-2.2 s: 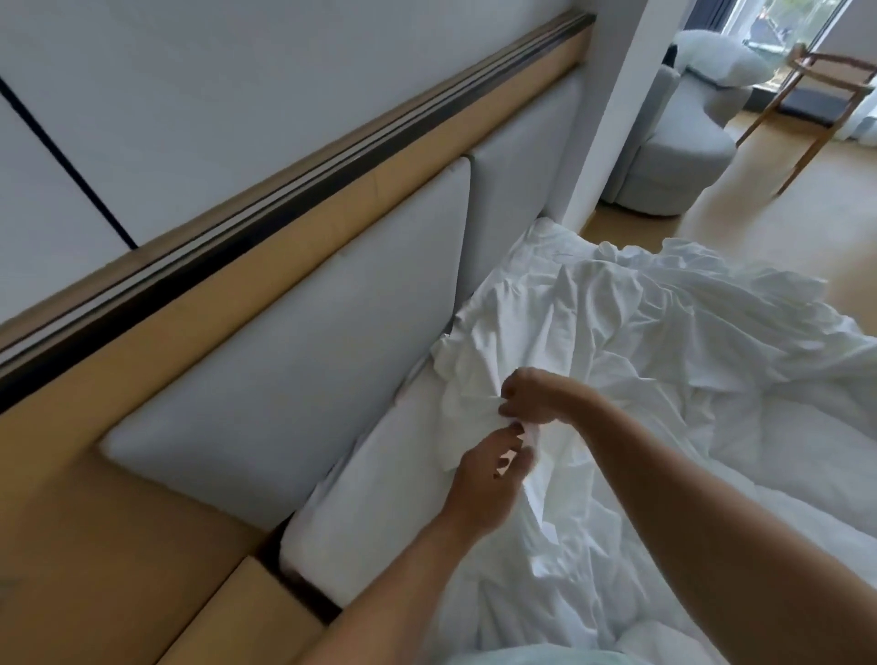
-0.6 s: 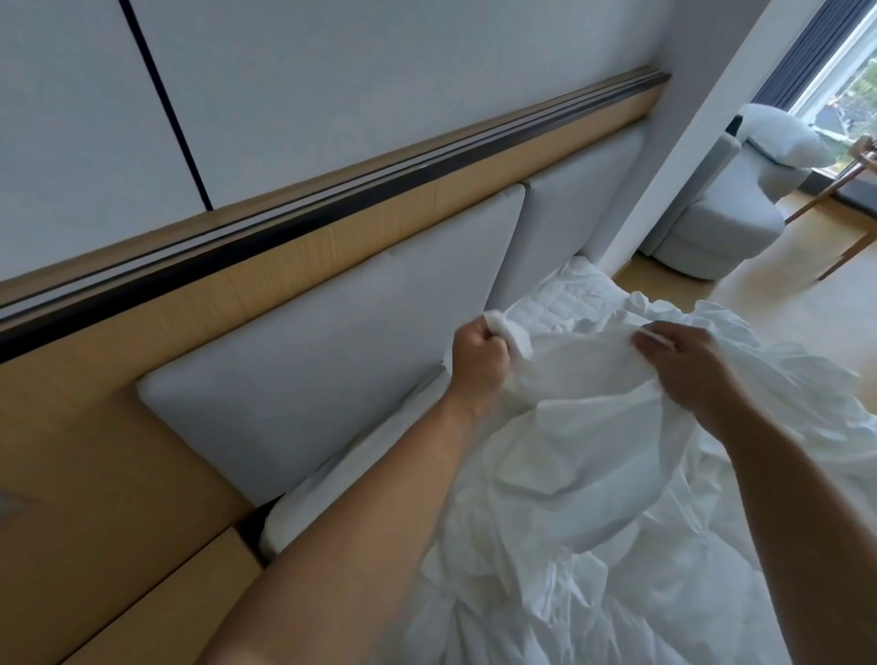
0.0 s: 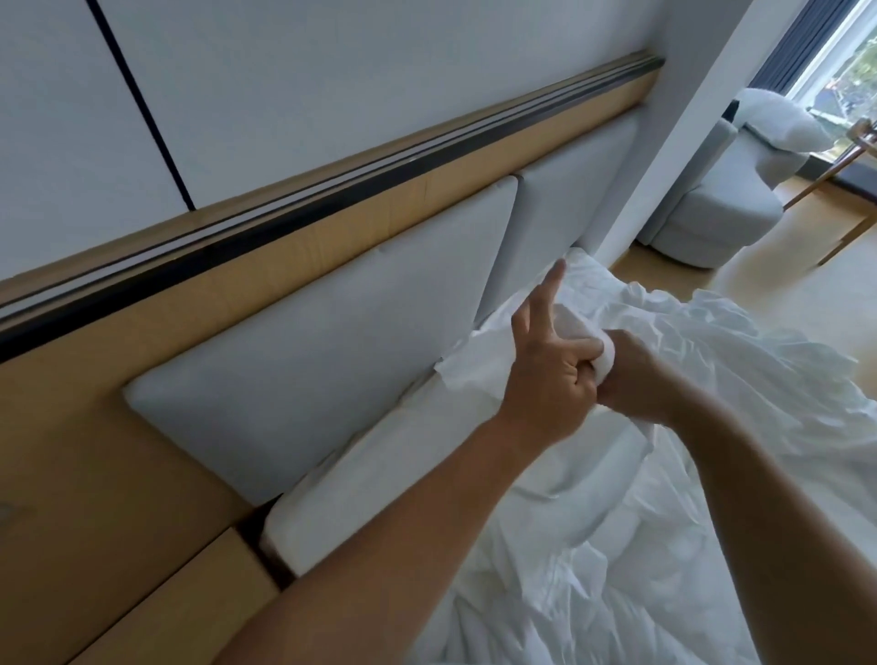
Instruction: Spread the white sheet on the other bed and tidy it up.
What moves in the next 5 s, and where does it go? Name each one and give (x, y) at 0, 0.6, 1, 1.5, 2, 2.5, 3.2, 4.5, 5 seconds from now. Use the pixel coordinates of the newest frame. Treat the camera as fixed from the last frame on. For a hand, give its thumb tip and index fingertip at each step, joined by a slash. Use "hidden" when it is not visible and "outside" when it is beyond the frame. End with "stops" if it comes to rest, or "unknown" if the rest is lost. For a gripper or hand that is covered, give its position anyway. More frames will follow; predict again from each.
white sheet: (630, 439) (599, 417) (687, 370) (620, 415) (625, 402) (692, 405) (711, 446) (683, 413) (732, 431)
left hand: (574, 362)/(596, 379) (481, 440)/(465, 452) (617, 460)/(580, 439) (436, 378)/(434, 373) (530, 450)/(518, 479) (481, 343)/(505, 368) (493, 420)/(486, 384) (472, 436)/(472, 424) (503, 408)/(518, 414)
right hand: (575, 388)/(575, 376) (652, 374)/(639, 374) (544, 303)/(529, 299) (518, 496)/(549, 468) (505, 472)/(502, 476) (549, 460)/(541, 460) (462, 523)/(504, 469) (560, 451)/(554, 487) (523, 437)/(506, 451)

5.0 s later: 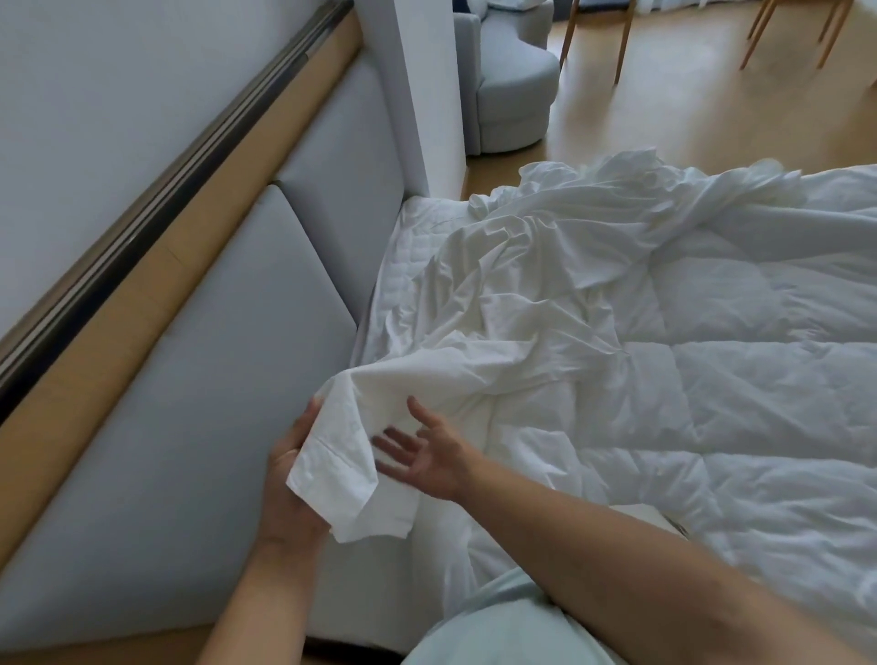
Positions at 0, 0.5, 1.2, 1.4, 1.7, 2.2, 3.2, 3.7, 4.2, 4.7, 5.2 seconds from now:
white sheet: (514, 288) (519, 292) (551, 283) (553, 277) (555, 253) (555, 247) (571, 261) (567, 257) (564, 255) (555, 257) (557, 264)
left hand: (330, 400)/(351, 395) (344, 413)/(348, 416) (417, 374)/(426, 378) (393, 371)/(432, 350) (394, 339)/(434, 325) (374, 341)/(407, 324) (534, 357)/(522, 375) (520, 394)/(515, 395) (515, 353)/(516, 357) (501, 322)/(520, 331) (518, 356)/(523, 353)
right hand: (394, 402)/(403, 419) (405, 406)/(393, 401) (412, 366)/(399, 369) (454, 355)/(442, 338) (490, 324)/(492, 304) (473, 310)/(475, 326) (503, 398)/(495, 387) (520, 405)/(515, 388) (535, 388)/(538, 375) (535, 350)/(541, 352) (527, 325)/(537, 335)

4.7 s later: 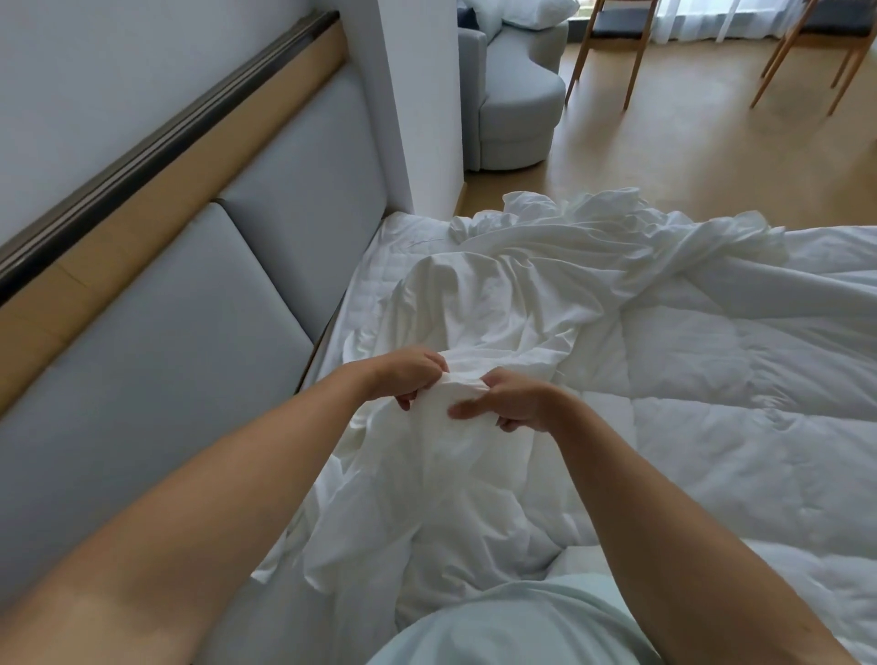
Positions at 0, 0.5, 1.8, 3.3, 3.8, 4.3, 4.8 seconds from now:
white sheet: (486, 315) (486, 325) (505, 314) (524, 307) (514, 306) stops
left hand: (422, 380)/(442, 391) (433, 422)/(439, 419) (446, 413)/(437, 423) (471, 374)/(467, 403) (462, 371)/(464, 393) (454, 446)/(453, 436) (452, 385)/(457, 400)
right hand: (452, 417)/(465, 416) (451, 386)/(458, 399) (450, 401)/(444, 403) (466, 403)/(466, 396) (465, 399)/(447, 406) (463, 412)/(457, 409) (457, 427)/(442, 409)

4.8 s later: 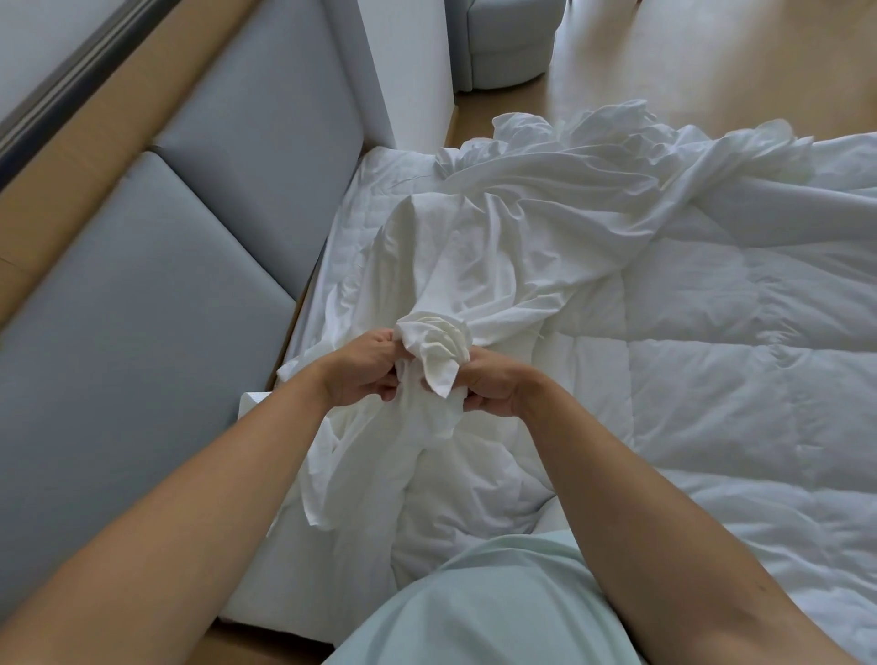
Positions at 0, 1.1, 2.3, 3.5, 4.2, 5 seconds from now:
white sheet: (486, 261) (486, 259) (486, 255) (448, 261) (451, 255) (492, 214)
left hand: (423, 347)/(426, 363) (431, 365)/(422, 372) (443, 322)/(440, 341) (419, 368)/(419, 365) (405, 351)/(402, 352) (439, 283)/(442, 283)
right hand: (430, 390)/(416, 371) (441, 360)/(439, 362) (442, 374)/(427, 360) (447, 346)/(437, 351) (449, 351)/(437, 351) (479, 275)/(468, 274)

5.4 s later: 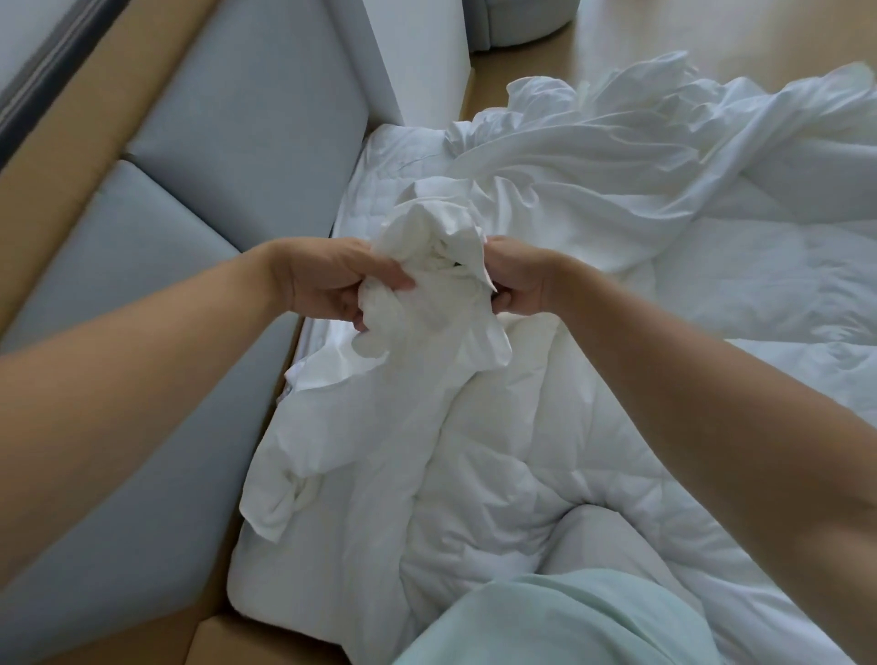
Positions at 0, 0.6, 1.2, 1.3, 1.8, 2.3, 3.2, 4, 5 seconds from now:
white sheet: (507, 213) (496, 234) (480, 237) (481, 236) (476, 239) (484, 241) (477, 260) (465, 266) (466, 270)
left hand: (410, 296)/(419, 298) (424, 276)/(432, 284) (422, 279)/(430, 291) (426, 279)/(427, 294) (403, 348)/(410, 349) (414, 295)/(423, 298) (398, 412)/(400, 408) (373, 436)/(382, 430) (404, 410)/(416, 387)
right hand: (459, 268)/(456, 273) (443, 327)/(433, 321) (417, 317)/(413, 320) (416, 314)/(408, 309) (444, 309)/(439, 304) (447, 324)/(437, 316) (439, 359)/(425, 357) (432, 359)/(422, 365) (415, 418)/(410, 398)

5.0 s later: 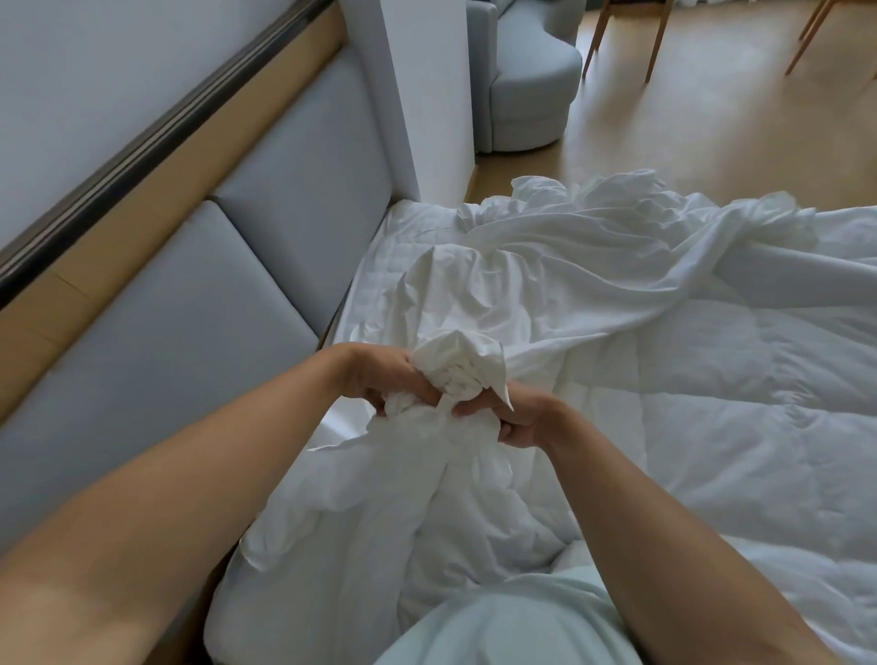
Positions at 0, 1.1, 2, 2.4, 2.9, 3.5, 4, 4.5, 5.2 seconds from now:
white sheet: (500, 302) (502, 297) (507, 304) (506, 302) (514, 295) (517, 303) (518, 298) stops
left hand: (446, 408)/(449, 396) (438, 423)/(445, 418) (435, 422)/(445, 416) (436, 391)/(436, 389) (435, 374)/(436, 377) (442, 405)/(449, 395) (454, 413)/(455, 405) (424, 413)/(438, 408) (417, 407)/(430, 407)
right hand: (450, 419)/(442, 408) (459, 392)/(458, 399) (455, 394)/(445, 380) (453, 419)/(439, 406) (466, 427)/(443, 403) (462, 414)/(441, 391) (469, 425)/(445, 397) (453, 402)/(436, 380) (452, 428)/(444, 411)

